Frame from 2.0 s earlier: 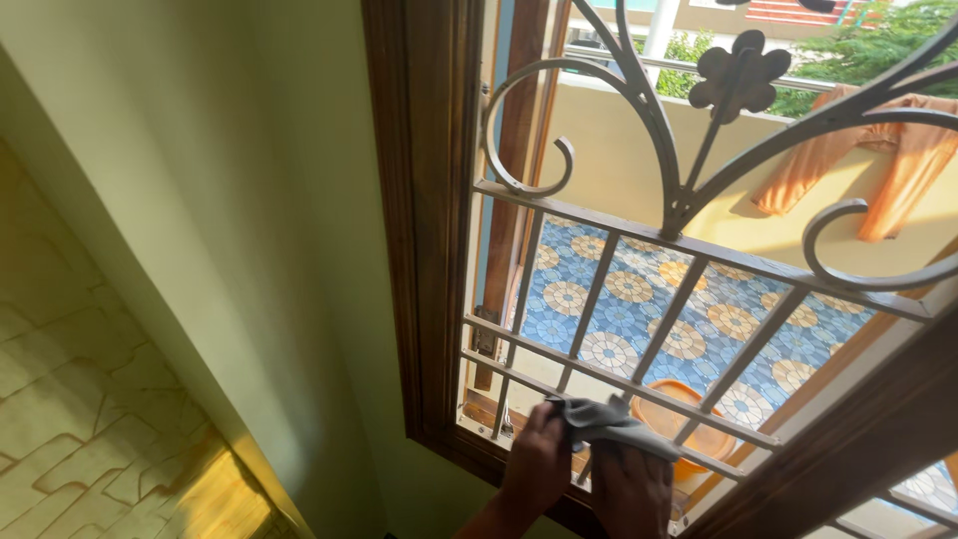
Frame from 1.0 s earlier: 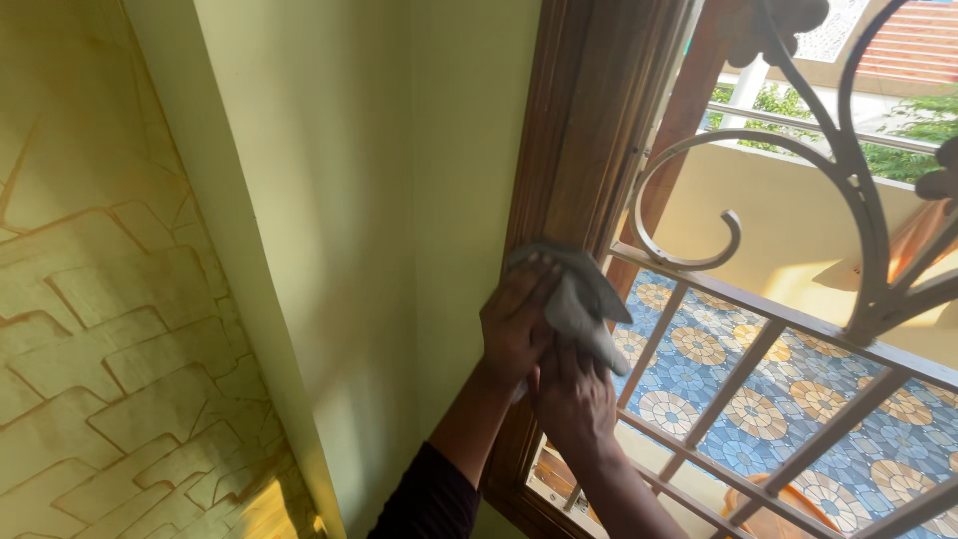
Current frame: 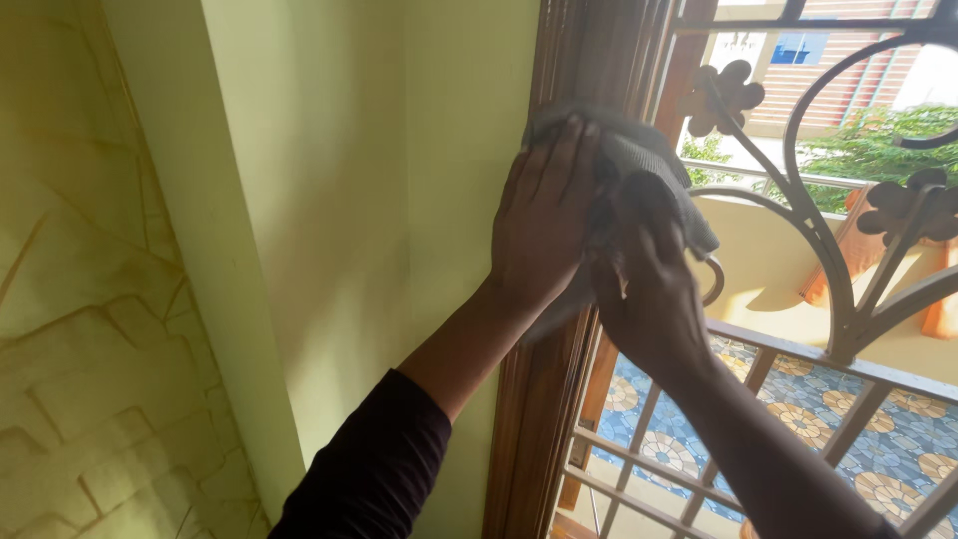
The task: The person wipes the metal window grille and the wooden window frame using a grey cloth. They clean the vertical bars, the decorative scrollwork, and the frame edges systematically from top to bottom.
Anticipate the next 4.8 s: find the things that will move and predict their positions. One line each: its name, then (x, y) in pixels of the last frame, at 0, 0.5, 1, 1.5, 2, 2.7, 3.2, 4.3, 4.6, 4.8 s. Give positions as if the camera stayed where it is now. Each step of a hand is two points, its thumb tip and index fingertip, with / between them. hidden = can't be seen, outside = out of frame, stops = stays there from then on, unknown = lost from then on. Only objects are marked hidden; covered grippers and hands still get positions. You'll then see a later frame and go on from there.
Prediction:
grey cloth: (621, 180) (646, 95) (622, 157) (635, 89) (654, 77) (635, 159) (641, 94) (596, 233) (610, 161) (611, 108)
left hand: (597, 189)/(591, 128) (637, 66)/(611, 10) (607, 183)/(588, 112) (607, 117)/(613, 31) (654, 113)/outside (610, 226)/(607, 123) (620, 146)/(622, 41) (582, 294)/(565, 230) (600, 219)/(589, 138) (609, 207)/(600, 84)
right hand: (597, 255)/(616, 194) (637, 141)/(638, 126) (605, 226)/(617, 186) (613, 193)/(598, 134) (623, 180)/(623, 121) (633, 236)/(642, 155) (625, 151)/(670, 45) (595, 299)/(617, 233) (596, 220)/(623, 140) (604, 125)/(619, 75)

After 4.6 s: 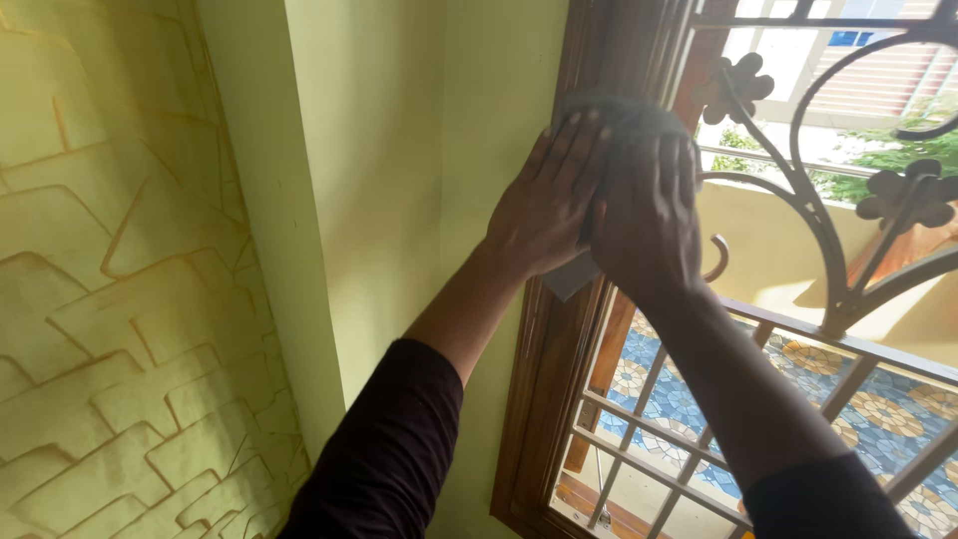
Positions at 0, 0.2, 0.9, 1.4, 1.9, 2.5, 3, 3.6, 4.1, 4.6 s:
grey cloth: (617, 150) (622, 103) (612, 159) (593, 248) (588, 226) (630, 71) (594, 162) (561, 319) (580, 248) (627, 144)
left hand: (606, 200)/(602, 128) (616, 190)/(615, 81) (604, 209)/(604, 159) (562, 294)/(563, 259) (575, 298)/(555, 259) (596, 148)/(587, 86) (573, 228)/(568, 182) (543, 369)/(536, 330) (555, 285)/(534, 241) (652, 167)/(585, 104)
right hand: (600, 200)/(626, 132) (613, 118)/(629, 75) (592, 181)/(600, 138) (556, 279)/(566, 240) (554, 265)/(577, 227) (600, 94)/(624, 37) (577, 178)/(591, 149) (548, 344)/(561, 311) (569, 265)/(607, 229) (584, 179)/(624, 124)

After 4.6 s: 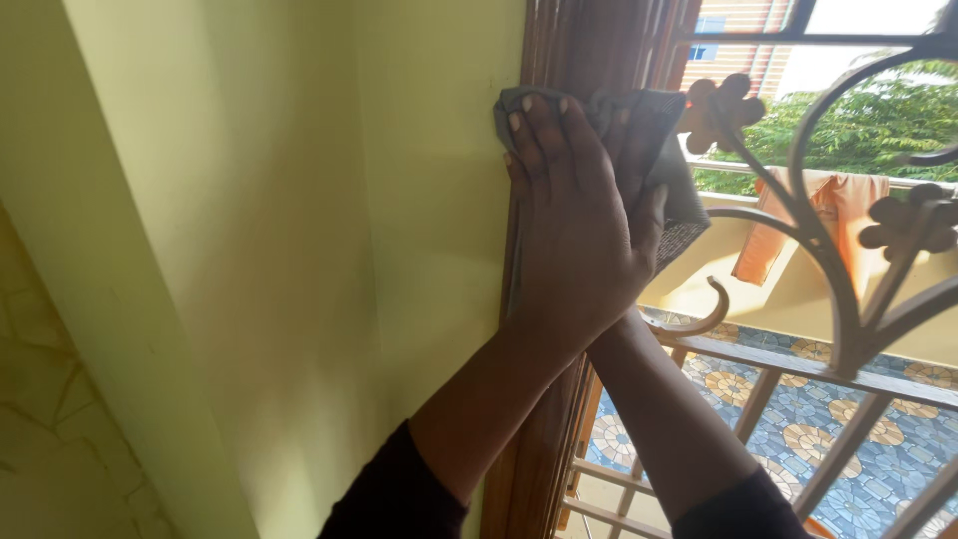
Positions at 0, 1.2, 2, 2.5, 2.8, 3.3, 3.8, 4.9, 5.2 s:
grey cloth: (617, 157) (569, 356) (551, 376) (532, 473) (524, 518) outside outside outside outside
left hand: (658, 187)/(564, 101) (588, 403)/(524, 335) (576, 428)/(510, 356) (547, 520)/(494, 455) outside/(490, 505) outside outside outside outside
right hand: (554, 204)/(604, 130) (561, 375)/(555, 337) (518, 404)/(537, 365) (511, 485)/(520, 458) outside/(497, 518) outside outside outside outside

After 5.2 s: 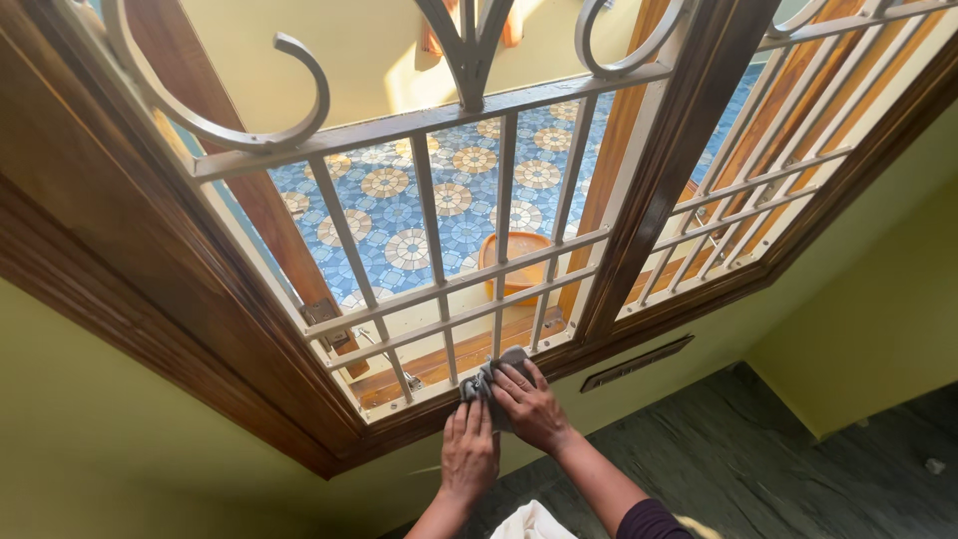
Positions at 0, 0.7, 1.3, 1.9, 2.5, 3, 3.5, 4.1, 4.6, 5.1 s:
grey cloth: (494, 382) (555, 355) (585, 351) (494, 395) (474, 423) (426, 452) (390, 467) (508, 406) (632, 353) (666, 326)
left hand: (495, 432)/(481, 397) (548, 385)/(551, 352) (580, 382)/(581, 358) (487, 424)/(474, 397) (459, 465)/(450, 435) (401, 491)/(393, 465) (368, 504)/(358, 479) (480, 450)/(479, 421) (610, 389)/(608, 363) (653, 359)/(651, 332)
right hand: (503, 399)/(491, 382) (578, 371)/(566, 355) (598, 372)/(597, 353) (515, 425)/(503, 393) (492, 444)/(484, 414) (442, 476)/(444, 439) (425, 483)/(416, 454) (529, 418)/(530, 395) (638, 366)/(647, 341) (669, 342)/(673, 313)

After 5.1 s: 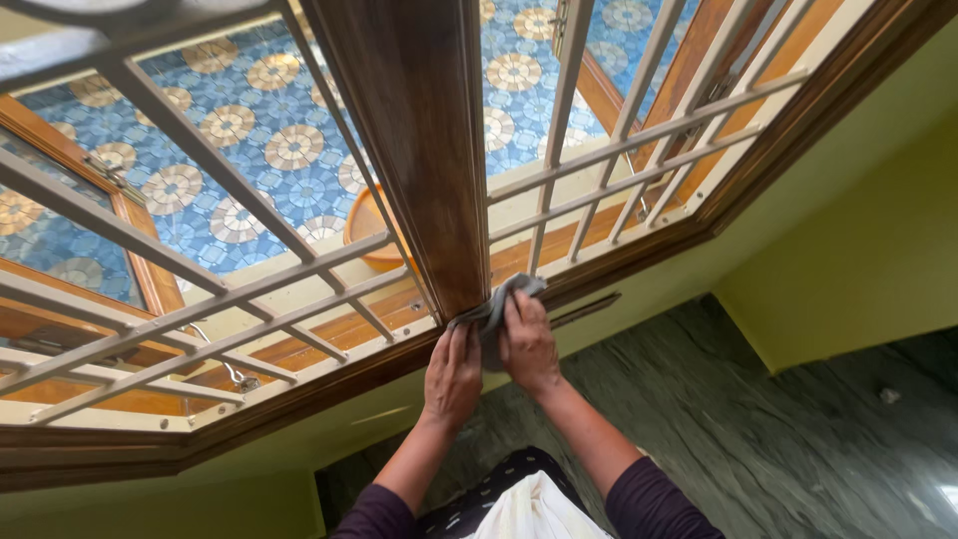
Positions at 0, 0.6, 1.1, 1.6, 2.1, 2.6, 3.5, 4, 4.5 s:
grey cloth: (497, 311) (466, 279) (444, 286) (427, 155) (415, 193) (355, 110) (326, 152) (239, 197) hidden
left hand: (469, 353)/(470, 321) (452, 304)/(427, 281) (437, 316)/(426, 286) (416, 207)/(366, 146) (420, 248)/(377, 201) (353, 213)/(260, 128) (311, 219)/(254, 183) (175, 241)/(59, 209) unknown
right hand: (503, 328)/(511, 294) (498, 295)/(513, 249) (454, 324)/(475, 281) (447, 233)/(472, 153) (423, 264)/(450, 203) (376, 214)/(400, 114) (347, 183)/(344, 111) (313, 209)/(354, 196) unknown

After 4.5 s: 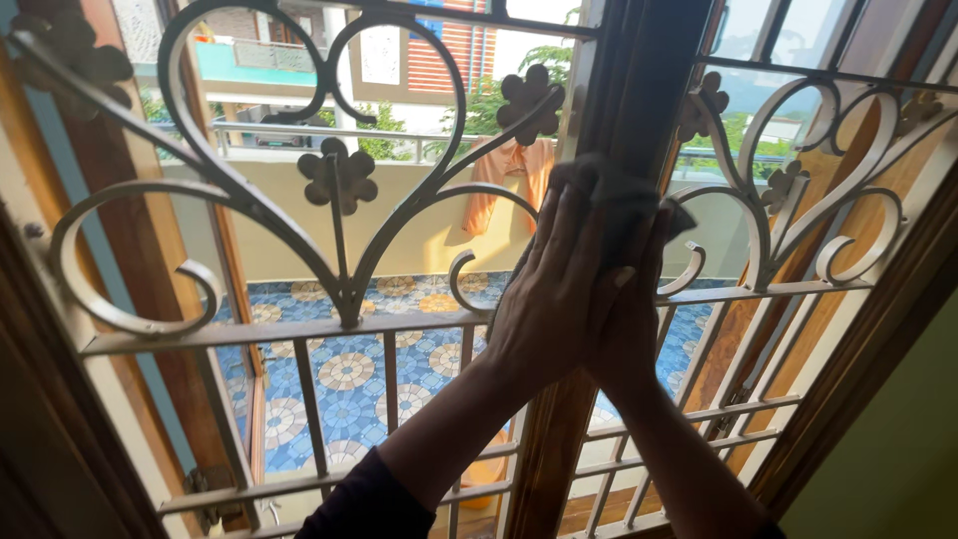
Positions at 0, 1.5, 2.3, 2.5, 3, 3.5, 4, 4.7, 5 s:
grey cloth: (618, 210) (644, 76) (660, 170) (697, 107) (692, 149) (724, 148) (757, 172) (746, 145) (750, 169)
left hand: (620, 276)/(594, 199) (609, 212)/(591, 158) (669, 232)/(674, 184) (678, 186)/(706, 126) (691, 82)/(697, 67) (711, 87)/(788, 48) (726, 100)/(764, 84) (679, 104)/(746, 60) (699, 87)/(758, 42)
right hand: (580, 278)/(653, 220) (592, 121)/(677, 47) (644, 188)/(682, 133) (654, 132)/(711, 65) (698, 108)/(717, 64) (769, 113)/(776, 80) (741, 104)/(744, 89) (755, 159)/(752, 120) (738, 177)/(743, 163)

